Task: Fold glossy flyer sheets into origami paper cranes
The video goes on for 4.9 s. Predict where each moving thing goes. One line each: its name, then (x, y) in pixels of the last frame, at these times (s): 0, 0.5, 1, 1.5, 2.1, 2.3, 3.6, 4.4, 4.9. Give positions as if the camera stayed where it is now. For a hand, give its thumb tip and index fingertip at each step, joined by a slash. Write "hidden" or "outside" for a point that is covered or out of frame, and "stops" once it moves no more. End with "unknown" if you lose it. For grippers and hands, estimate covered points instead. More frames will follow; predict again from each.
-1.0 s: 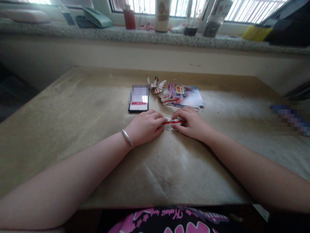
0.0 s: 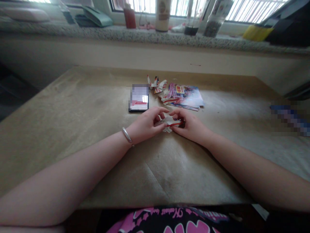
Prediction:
left hand: (166, 124)/(168, 114) (163, 123)/(163, 124) (164, 126)/(166, 126) (164, 127)/(164, 128) (161, 127)/(164, 128) (160, 126)/(163, 126) (161, 125)/(163, 126) (162, 126)/(166, 124) (162, 126)/(167, 124)
right hand: (173, 128)/(170, 117) (171, 127)/(171, 119) (174, 125)/(175, 126) (172, 130)/(172, 130) (183, 126)/(182, 128) (183, 124)/(183, 125) (170, 123)/(171, 126) stops

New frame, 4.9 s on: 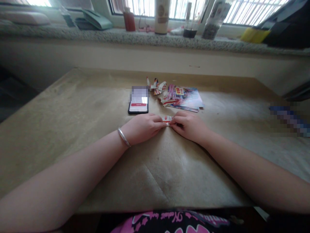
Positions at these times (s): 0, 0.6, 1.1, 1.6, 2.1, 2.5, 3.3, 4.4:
right hand: (172, 125)/(171, 126) (172, 125)/(171, 127) (172, 127)/(171, 128) (173, 128)/(169, 128) (175, 128)/(174, 130) (178, 128)/(175, 129) (180, 128)/(176, 130) (176, 126)/(171, 125)

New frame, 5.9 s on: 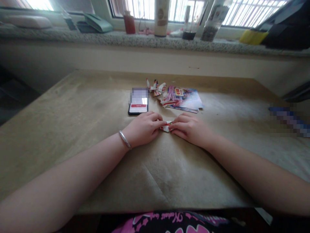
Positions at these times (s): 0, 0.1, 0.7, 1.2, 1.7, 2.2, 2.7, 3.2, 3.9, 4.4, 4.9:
left hand: (159, 128)/(167, 125) (159, 126)/(167, 124) (165, 128)/(162, 129) (164, 127)/(162, 128) (164, 127)/(164, 128) (164, 130)/(167, 128) (167, 132)/(169, 129) (167, 132)/(167, 129) (167, 131)/(166, 130) (167, 132)/(166, 131) (163, 132)/(163, 132)
right hand: (172, 132)/(169, 130) (171, 132)/(169, 130) (172, 128)/(171, 129) (170, 128)/(171, 129) (172, 126)/(172, 129) (172, 125)/(173, 127) (174, 127)/(173, 128) (174, 128)/(172, 129) (175, 128)/(173, 130) stops

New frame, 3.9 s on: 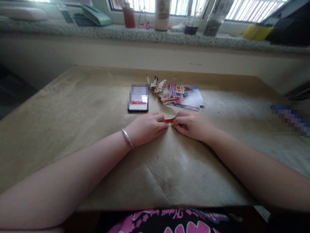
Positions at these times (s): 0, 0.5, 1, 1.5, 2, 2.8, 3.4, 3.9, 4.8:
left hand: (167, 129)/(166, 128) (167, 129)/(166, 128) (163, 129)/(163, 130) (161, 128)/(165, 129) (160, 129)/(164, 129) (160, 129)/(163, 131) (158, 129)/(161, 132) (160, 127)/(163, 127) (164, 129)/(168, 126)
right hand: (175, 126)/(173, 128) (177, 127)/(173, 128) (177, 127)/(172, 128) (179, 125)/(172, 128) (182, 126)/(173, 126) (185, 126)/(178, 129) (184, 126)/(177, 129) (181, 126)/(177, 128) (173, 125)/(172, 125)

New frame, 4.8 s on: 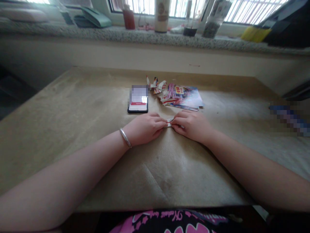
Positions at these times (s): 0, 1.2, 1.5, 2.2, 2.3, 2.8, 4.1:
left hand: (163, 129)/(168, 126) (164, 127)/(166, 125) (164, 127)/(167, 125) (163, 125)/(161, 125) (162, 124)/(160, 126) (163, 125)/(159, 127) (161, 125)/(157, 126)
right hand: (173, 126)/(171, 125) (172, 119)/(170, 120) (171, 120)/(169, 121) (168, 125)/(168, 125) (168, 125)/(169, 125) (168, 126)/(169, 126) (172, 126)/(171, 124)

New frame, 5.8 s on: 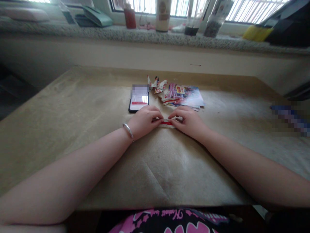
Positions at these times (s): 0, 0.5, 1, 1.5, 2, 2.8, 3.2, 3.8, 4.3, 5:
folded red and white flyer paper: (167, 123) (166, 123) (165, 124) (166, 124) (166, 127) (167, 129) stops
left hand: (163, 121)/(162, 122) (164, 123)/(161, 125) (163, 124)/(161, 126) (164, 126)/(162, 126) (162, 128)/(161, 130) (165, 130)/(168, 128) (165, 135)/(168, 127) (165, 135)/(167, 126) (164, 135)/(164, 127) (163, 129)/(164, 127)
right hand: (171, 120)/(170, 120) (170, 121)/(171, 123) (167, 124)/(169, 125) (169, 128)/(170, 128) (172, 127)/(172, 127) (173, 124)/(171, 125) (173, 123)/(170, 124) (171, 123)/(170, 122) (172, 130)/(170, 129) (174, 127)/(172, 130)

